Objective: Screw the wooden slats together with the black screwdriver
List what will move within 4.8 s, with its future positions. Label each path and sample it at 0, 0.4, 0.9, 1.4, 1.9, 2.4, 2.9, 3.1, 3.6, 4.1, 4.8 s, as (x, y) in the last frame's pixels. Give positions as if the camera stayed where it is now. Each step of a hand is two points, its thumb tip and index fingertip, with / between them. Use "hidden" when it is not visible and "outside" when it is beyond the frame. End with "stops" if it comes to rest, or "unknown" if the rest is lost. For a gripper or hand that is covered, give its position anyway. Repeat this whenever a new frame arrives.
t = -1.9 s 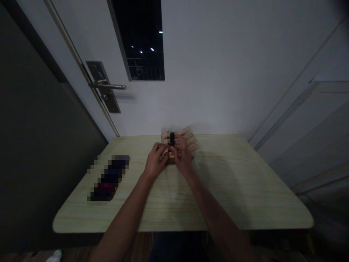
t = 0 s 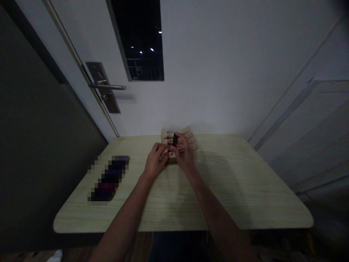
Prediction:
left hand: (167, 153)/(170, 148) (172, 156)/(172, 148) (174, 162)/(172, 148) stops

